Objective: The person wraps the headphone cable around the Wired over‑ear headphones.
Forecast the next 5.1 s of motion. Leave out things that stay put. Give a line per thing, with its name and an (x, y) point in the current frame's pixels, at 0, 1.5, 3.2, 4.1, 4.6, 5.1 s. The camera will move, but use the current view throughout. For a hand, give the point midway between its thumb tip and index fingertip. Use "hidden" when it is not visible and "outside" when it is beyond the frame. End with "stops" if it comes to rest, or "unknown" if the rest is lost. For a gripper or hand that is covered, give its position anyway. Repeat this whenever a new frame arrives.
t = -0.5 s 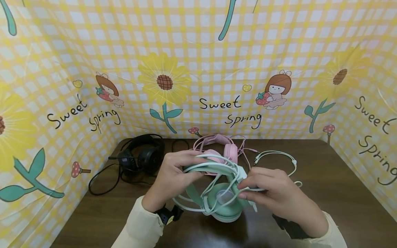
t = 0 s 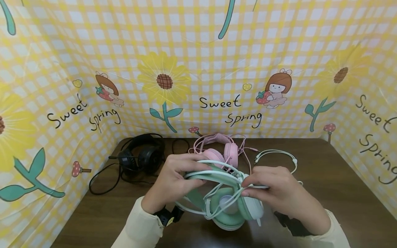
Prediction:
mint green wired headphones: (220, 195) (226, 203) (233, 196) (231, 180) (225, 169) (217, 158)
left hand: (203, 174) (200, 180) (185, 164) (179, 152) (173, 145) (165, 141)
right hand: (235, 192) (243, 183) (232, 172) unknown

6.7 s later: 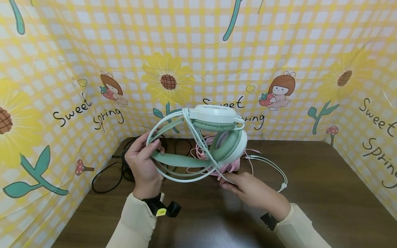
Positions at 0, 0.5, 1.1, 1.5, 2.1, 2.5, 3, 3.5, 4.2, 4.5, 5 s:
mint green wired headphones: (198, 143) (197, 143) (197, 145) (199, 147) (200, 148) (203, 150) (209, 156) (211, 158) (217, 168) (217, 173) (217, 183)
left hand: (152, 133) (152, 134) (156, 136) (160, 136) (162, 136) (167, 138) (177, 143) (181, 145) (189, 152) (194, 155) (199, 161)
right hand: (216, 184) (217, 185) (227, 186) (231, 187) (233, 193) (234, 194) (235, 194) (235, 197) (238, 198) (237, 194) (236, 199)

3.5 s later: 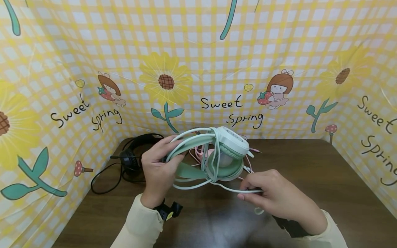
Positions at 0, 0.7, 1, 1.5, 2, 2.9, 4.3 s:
mint green wired headphones: (208, 158) (215, 167) (215, 172) (215, 182) (219, 189) (223, 199) (226, 210)
left hand: (179, 145) (187, 152) (192, 155) (197, 161) (204, 167) (207, 178) (204, 188)
right hand: (233, 196) (236, 198) (235, 194) (234, 199) (239, 197) (244, 189) (245, 183)

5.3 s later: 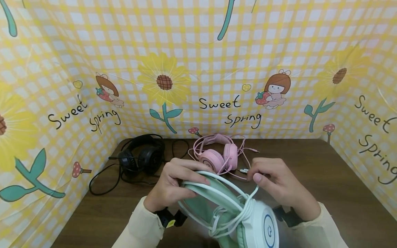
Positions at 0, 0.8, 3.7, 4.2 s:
mint green wired headphones: (228, 211) (231, 210) (217, 157) (207, 148)
left hand: (200, 188) (193, 184) (163, 144) (157, 140)
right hand: (244, 178) (238, 180) (217, 184) (210, 181)

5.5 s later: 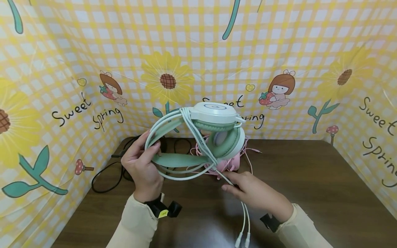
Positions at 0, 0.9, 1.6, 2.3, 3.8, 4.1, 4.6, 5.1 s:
mint green wired headphones: (197, 142) (196, 143) (204, 148) (213, 159) (217, 189) (218, 192) (220, 196) (222, 199)
left hand: (150, 135) (155, 136) (166, 139) (181, 146) (207, 167) (208, 169) (211, 174) (211, 176)
right hand: (212, 180) (220, 190) (225, 198) (223, 199) (233, 196) (232, 193) (228, 187) (223, 174)

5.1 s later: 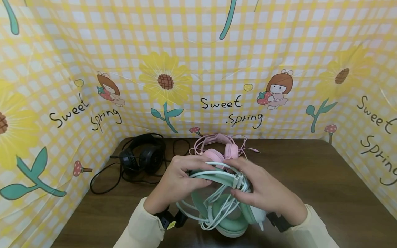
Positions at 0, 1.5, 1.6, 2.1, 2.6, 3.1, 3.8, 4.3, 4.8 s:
mint green wired headphones: (220, 199) (231, 203) (233, 203) (240, 200) (251, 198) (262, 194) (277, 187) (284, 180) (293, 172)
left hand: (209, 176) (211, 174) (212, 174) (209, 171) (204, 169) (200, 166) (196, 158) (194, 154) (193, 152)
right hand: (220, 175) (231, 172) (233, 173) (241, 170) (253, 169) (266, 167) (284, 162) (292, 158) (301, 153)

